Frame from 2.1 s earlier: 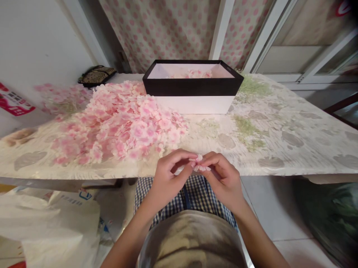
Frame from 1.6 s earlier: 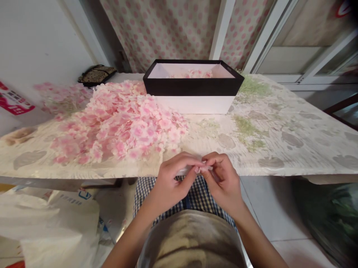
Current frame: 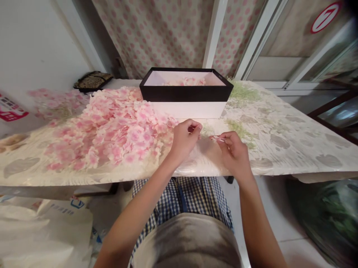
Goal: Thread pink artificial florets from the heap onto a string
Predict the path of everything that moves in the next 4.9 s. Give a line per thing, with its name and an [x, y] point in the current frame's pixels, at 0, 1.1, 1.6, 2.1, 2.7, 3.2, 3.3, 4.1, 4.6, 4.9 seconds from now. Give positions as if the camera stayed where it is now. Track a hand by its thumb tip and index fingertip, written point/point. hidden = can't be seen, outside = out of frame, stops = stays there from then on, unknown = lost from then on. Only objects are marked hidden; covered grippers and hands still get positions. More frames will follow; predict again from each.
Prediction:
pink artificial floret: [218, 138] [210, 179] [211, 180] [212, 178] [196, 145] stops
pale pink artificial floret: hidden hidden hidden hidden hidden hidden hidden [177, 142] [187, 148] [195, 151]
left hand: [199, 127]/[202, 131] [210, 165]/[196, 164] [209, 167]/[191, 169] [211, 168]/[193, 172] [187, 142]/[196, 141] [165, 144]/[170, 140] [166, 147]/[170, 139] [176, 144]/[173, 138] [184, 148]/[186, 147] [191, 154]/[191, 152]
right hand: [218, 141]/[219, 140] [214, 175]/[209, 178] [213, 177]/[208, 179] [212, 175]/[209, 177] [230, 138]/[227, 139] [234, 138]/[229, 137] [236, 137]/[230, 135] [235, 133]/[230, 132] [232, 133]/[229, 132] [231, 140]/[233, 139]

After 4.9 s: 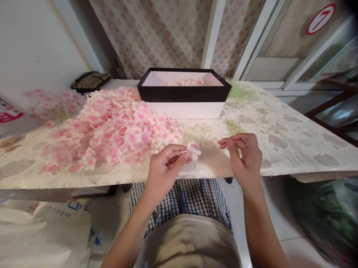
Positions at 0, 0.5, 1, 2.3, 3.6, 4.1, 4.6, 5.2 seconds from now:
pale pink artificial floret: [193, 152] [198, 164] [200, 169] [204, 181] [205, 179] [209, 177] [215, 171] [188, 167]
small pink artificial floret: hidden [168, 155] [168, 155] [168, 155] [168, 155] [168, 155] [167, 152] [184, 159]
left hand: [189, 155]/[189, 153] [196, 166]/[199, 166] [199, 169]/[204, 169] [200, 183]/[205, 186] [203, 178]/[204, 189] [190, 175]/[192, 181] [166, 150]/[168, 156] [183, 155]/[182, 166]
right hand: [229, 141]/[231, 140] [204, 171]/[201, 172] [206, 173]/[207, 175] [203, 184]/[209, 186] [205, 187]/[209, 190] [211, 178]/[212, 181] [213, 173]/[213, 170] [190, 166]/[188, 170]

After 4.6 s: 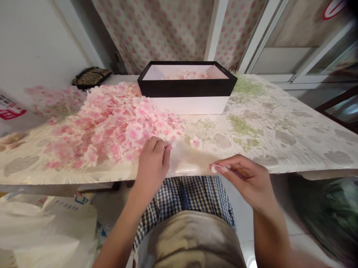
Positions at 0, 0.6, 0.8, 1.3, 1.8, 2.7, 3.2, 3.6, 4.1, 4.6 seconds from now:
pink artificial floret: [196, 141] [196, 141] [196, 141] [196, 141] [199, 144] [185, 176] [169, 210] [170, 212] [173, 214] [174, 213]
pale pink artificial floret: [218, 168] [190, 164] [191, 163] [228, 151] [230, 146] [207, 215] [201, 218] [201, 222] [202, 224] [202, 219]
small pink artificial floret: [169, 148] [186, 156] [189, 156] hidden hidden hidden hidden hidden hidden hidden
left hand: [168, 147]/[170, 152] [185, 151]/[184, 163] [187, 153]/[187, 162] [188, 151]/[190, 157] [200, 139]/[202, 143] [192, 180]/[191, 184] [197, 204]/[197, 212] [196, 204]/[198, 213] [197, 205]/[200, 218] [198, 204]/[195, 222]
right hand: [217, 170]/[217, 167] [192, 163]/[190, 167] [194, 165]/[194, 168] [225, 150]/[227, 150] [226, 146]/[229, 145] [205, 216]/[207, 219] [206, 212]/[197, 217] [208, 215]/[197, 221] [215, 214]/[199, 222] [205, 208]/[200, 223]

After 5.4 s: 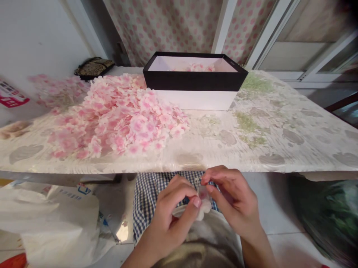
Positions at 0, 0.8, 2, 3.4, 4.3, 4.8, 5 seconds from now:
pale pink artificial floret: [202, 206] [194, 139] [188, 143] stops
pink artificial floret: hidden hidden hidden [191, 133] [195, 143] [189, 157] [197, 163]
left hand: [198, 199]/[199, 210] [186, 143]/[188, 145] [159, 139]/[166, 128] [191, 139]/[185, 123] [198, 144]/[188, 132] [183, 151]/[194, 156] [189, 158]/[205, 161]
right hand: [212, 188]/[213, 181] [240, 136]/[235, 135] [241, 133]/[232, 133] [198, 145]/[196, 145] [198, 150]/[203, 153] [222, 158]/[222, 159] [206, 170]/[206, 171]

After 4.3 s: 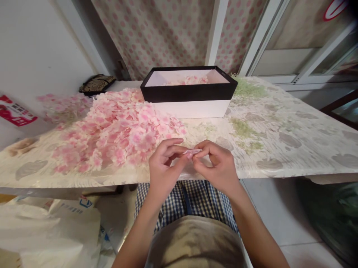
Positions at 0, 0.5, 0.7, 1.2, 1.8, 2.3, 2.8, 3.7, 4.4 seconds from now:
pink artificial floret: [194, 150] [194, 150] [194, 150] [194, 150] [194, 150] [194, 150] [193, 149] [198, 163] [201, 169]
pink artificial floret: [191, 153] [185, 167] [193, 173] [192, 168] [203, 174] [225, 177] [217, 181] [203, 184] [206, 194]
left hand: [194, 154]/[184, 143] [180, 162]/[190, 167] [186, 168]/[200, 171] [189, 171]/[196, 167] [192, 187]/[206, 181] [199, 161]/[200, 162] [192, 146]/[192, 158] [203, 174]/[202, 174] [206, 183]/[204, 191]
right hand: [195, 159]/[199, 162] [218, 167]/[217, 169] [202, 180]/[202, 181] [199, 176]/[196, 176] [203, 178]/[198, 168] [227, 180]/[226, 176] [220, 183]/[217, 179] [208, 183]/[201, 183] [214, 190]/[204, 191]

